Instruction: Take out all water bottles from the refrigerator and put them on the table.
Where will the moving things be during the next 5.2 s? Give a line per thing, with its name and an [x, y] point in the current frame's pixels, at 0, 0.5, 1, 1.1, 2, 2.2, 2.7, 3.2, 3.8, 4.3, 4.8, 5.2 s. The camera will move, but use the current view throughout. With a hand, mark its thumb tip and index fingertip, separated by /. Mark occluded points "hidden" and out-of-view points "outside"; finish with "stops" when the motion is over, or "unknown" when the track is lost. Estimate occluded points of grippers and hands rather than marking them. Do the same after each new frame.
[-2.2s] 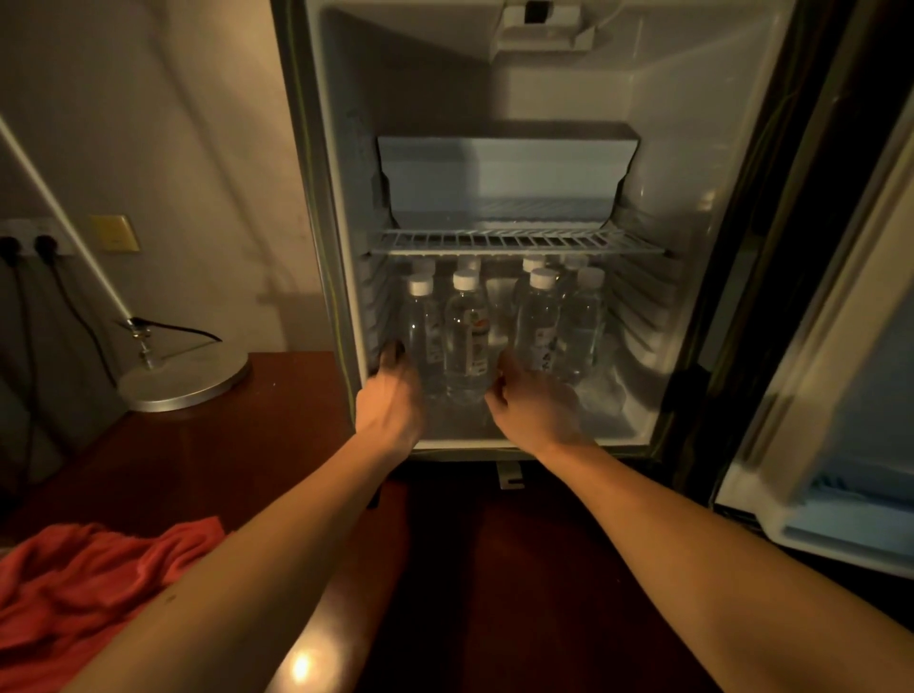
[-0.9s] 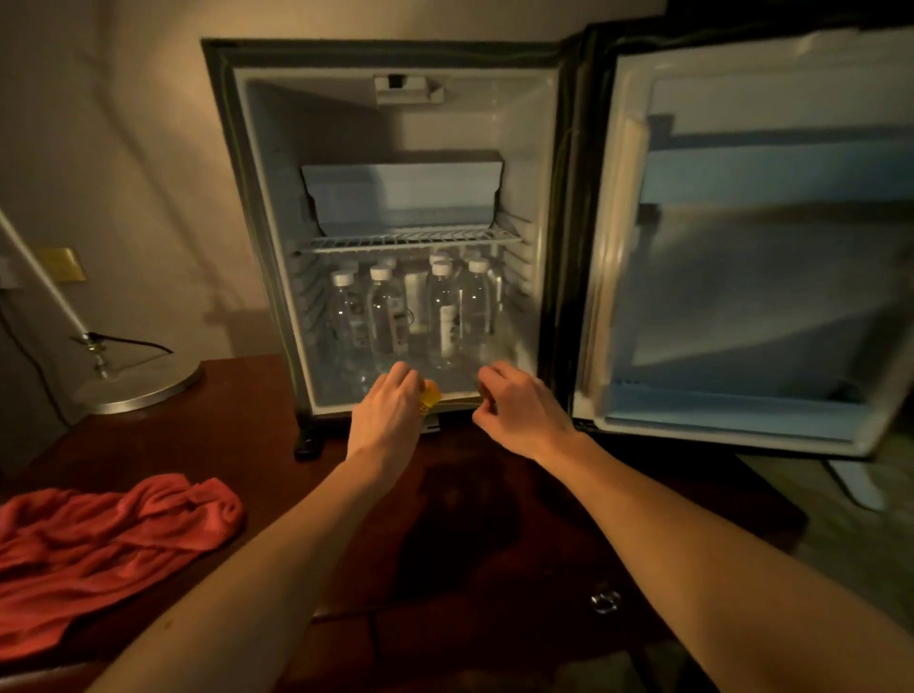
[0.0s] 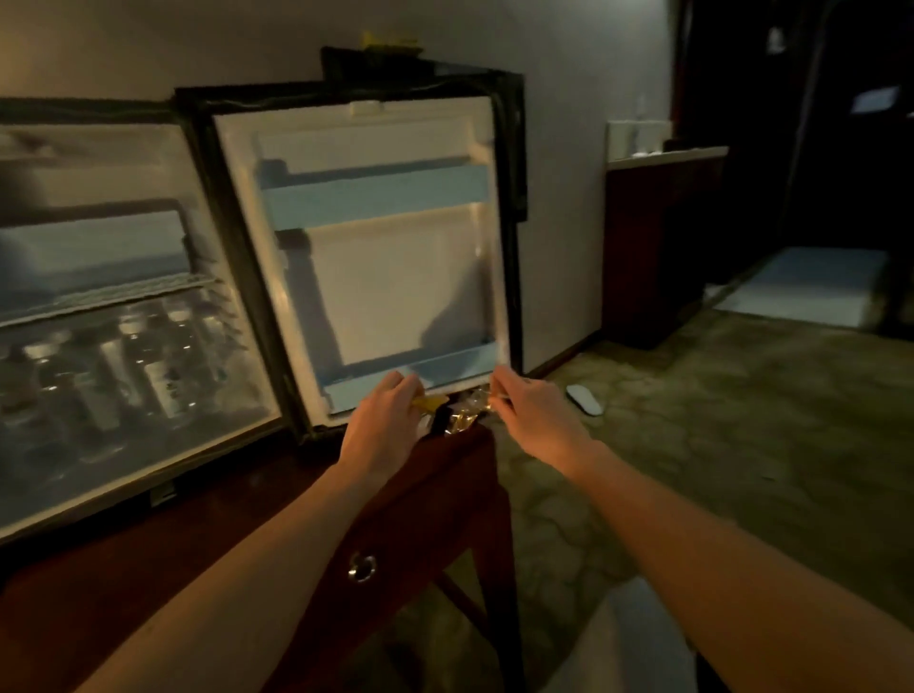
small yellow wrapper: [430, 404] [643, 449] [723, 498] [727, 507] [721, 577] [723, 568] [725, 576] [726, 583] stops
small clear plastic wrapper: [467, 410] [701, 468] [782, 516] [781, 522] [747, 601] [749, 589] hidden hidden hidden hidden hidden hidden
left hand: [419, 403]/[421, 399] [639, 453]/[630, 451] [718, 503]/[712, 497] [722, 511]/[719, 505] [716, 578]/[719, 560] [723, 568]/[719, 553] [679, 507]/[659, 477] [593, 451]/[574, 418] [367, 419]/[344, 395] [148, 445]/[125, 422] [127, 450]/[99, 421] [160, 423]/[132, 396]
right hand: [493, 399]/[495, 390] [708, 460]/[716, 457] [793, 521]/[799, 517] [790, 524]/[797, 520] [748, 596]/[749, 587] [750, 580]/[752, 566] [695, 519]/[701, 492] [602, 451]/[604, 411] [384, 403]/[384, 352] [194, 409]/[191, 362] [192, 419]/[209, 365] [217, 409]/[223, 353]

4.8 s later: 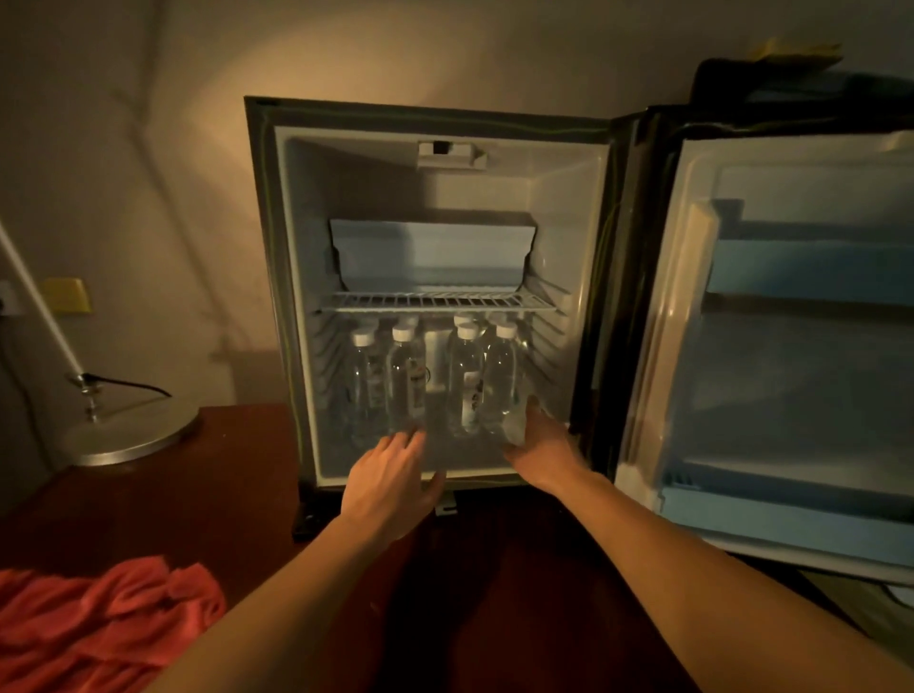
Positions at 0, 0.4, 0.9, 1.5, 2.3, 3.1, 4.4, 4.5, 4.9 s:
crumpled translucent white plastic: [517, 424] [517, 424] [523, 425] [579, 454] outside outside outside outside outside
left hand: [450, 465]/[432, 422] [468, 439]/[452, 401] [462, 447]/[447, 409] [523, 497]/[513, 455] outside outside outside outside outside
right hand: [497, 448]/[522, 394] [504, 434]/[525, 379] [526, 437]/[515, 432] [577, 484]/[568, 469] outside outside outside outside outside

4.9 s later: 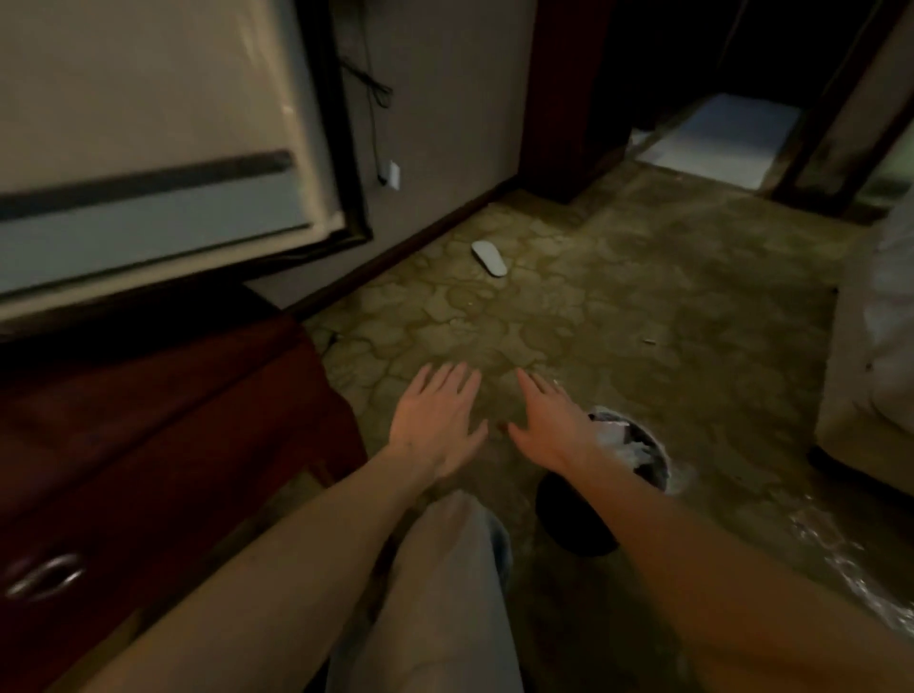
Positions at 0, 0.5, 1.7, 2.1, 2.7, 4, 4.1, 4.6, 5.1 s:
left hand: [492, 415]/[478, 360] [284, 417]/[264, 321] unknown
right hand: [501, 417]/[520, 360] [284, 388]/[277, 286] outside outside outside unknown

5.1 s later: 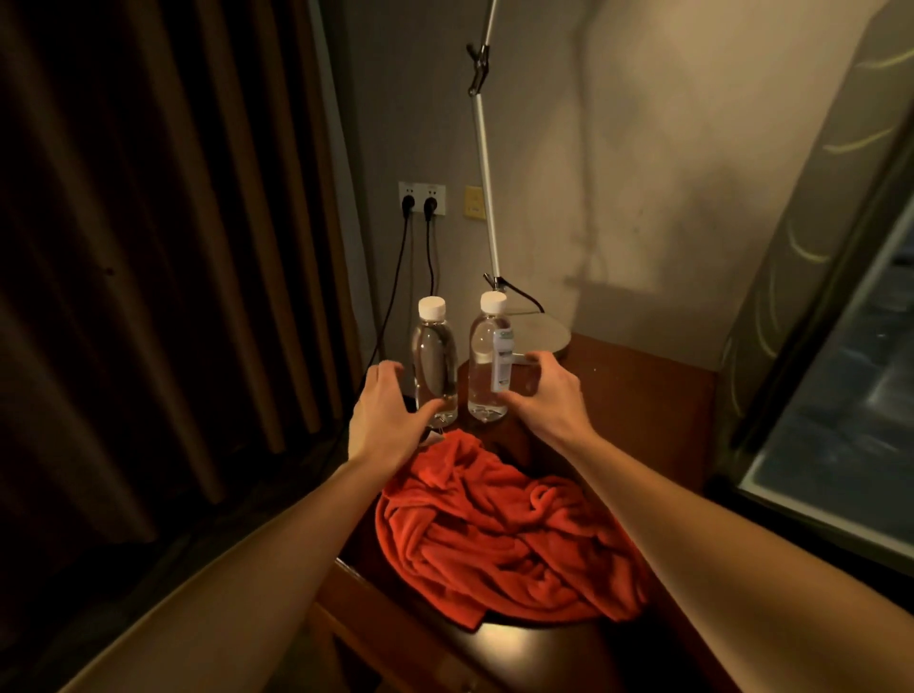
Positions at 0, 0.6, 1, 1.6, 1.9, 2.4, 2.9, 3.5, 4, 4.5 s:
labeled water bottle with white cap: outside outside outside outside outside [803, 417] [483, 383] [468, 379] [449, 409] [472, 419]
labeled water bottle with white cap: outside outside outside outside outside outside [590, 406] [515, 386] [517, 402] [532, 421]
left hand: [445, 403]/[406, 373] [801, 505]/[757, 453] outside outside outside [847, 467]/[775, 411] [513, 408]/[466, 379] [493, 405]/[453, 373] [488, 428]/[438, 389] [503, 450]/[457, 409]
right hand: [496, 393]/[524, 357] [807, 494]/[827, 459] outside outside outside [895, 493]/outside [562, 425]/[601, 390] [493, 399]/[523, 371] [495, 422]/[516, 385] [511, 455]/[532, 410]

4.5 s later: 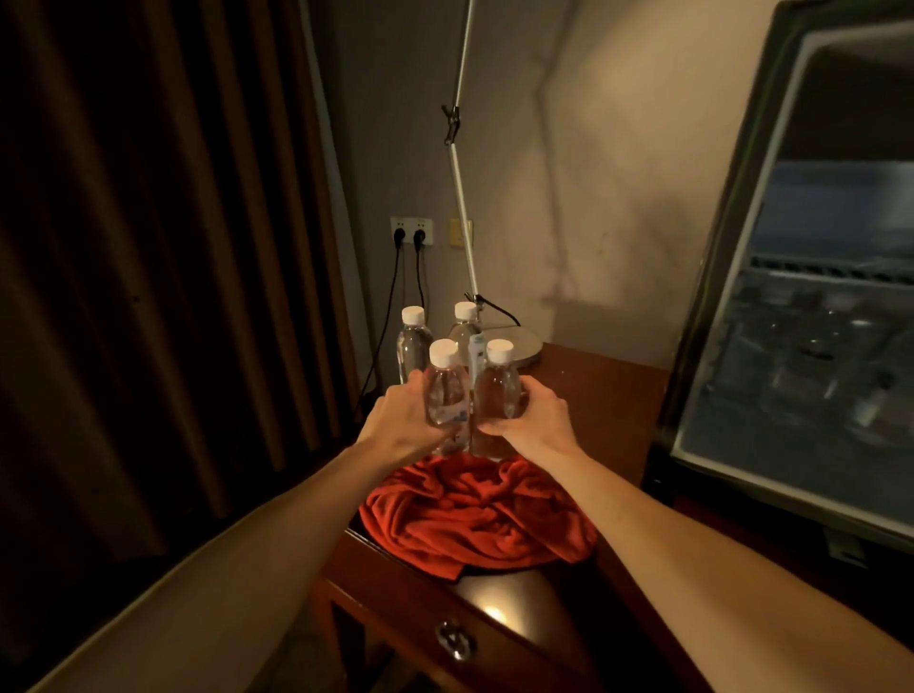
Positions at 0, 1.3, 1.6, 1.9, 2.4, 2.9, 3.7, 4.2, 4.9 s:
labeled water bottle with white cap: [496, 400] [490, 382] stops
water bottle with red and white label: [756, 344] [756, 344] [756, 344] [756, 344] [756, 344] [756, 344] [714, 397] [423, 403] [308, 422]
clear water bottle with white cap: [815, 355] [815, 355] [815, 355] [815, 355] [815, 355] [814, 357] [777, 395] [528, 401] [361, 395]
left hand: [470, 420]/[434, 392] [464, 407]/[426, 386] [517, 423]/[493, 407] [729, 456]/[701, 429] [818, 400]/[764, 355] [788, 360]/[739, 307] [760, 428]/[716, 349] [462, 429]/[413, 359] [339, 433]/[291, 385]
right hand: [478, 426]/[495, 391] [489, 404]/[515, 364] [590, 427]/[612, 392] [786, 446]/[800, 430] [864, 410]/[898, 385] [784, 360]/[825, 343] [745, 401]/[791, 381] [498, 413]/[541, 387] [335, 416]/[367, 374]

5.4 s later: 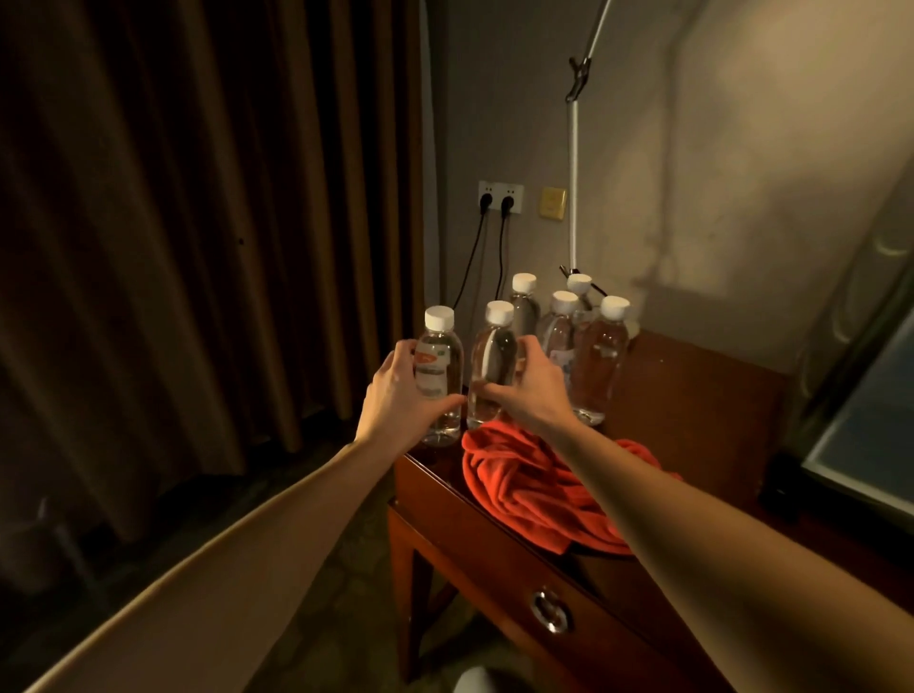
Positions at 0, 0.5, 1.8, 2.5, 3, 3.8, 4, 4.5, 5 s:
labeled water bottle with white cap: hidden hidden outside outside [771, 384] [640, 380] [642, 382] [651, 390] [651, 390]
labeled water bottle with white cap: hidden hidden outside outside [878, 406] [698, 397] stops
left hand: [470, 402]/[424, 347] [543, 426]/[508, 405] outside outside [793, 441]/[748, 394] [671, 424]/[630, 396] [682, 431]/[631, 398] [763, 471]/[724, 448] outside
right hand: [472, 388]/[501, 349] [584, 431]/[601, 389] outside outside [815, 432]/[895, 405] [666, 433]/[702, 397] [666, 433]/[700, 396] [820, 487]/[852, 437] outside

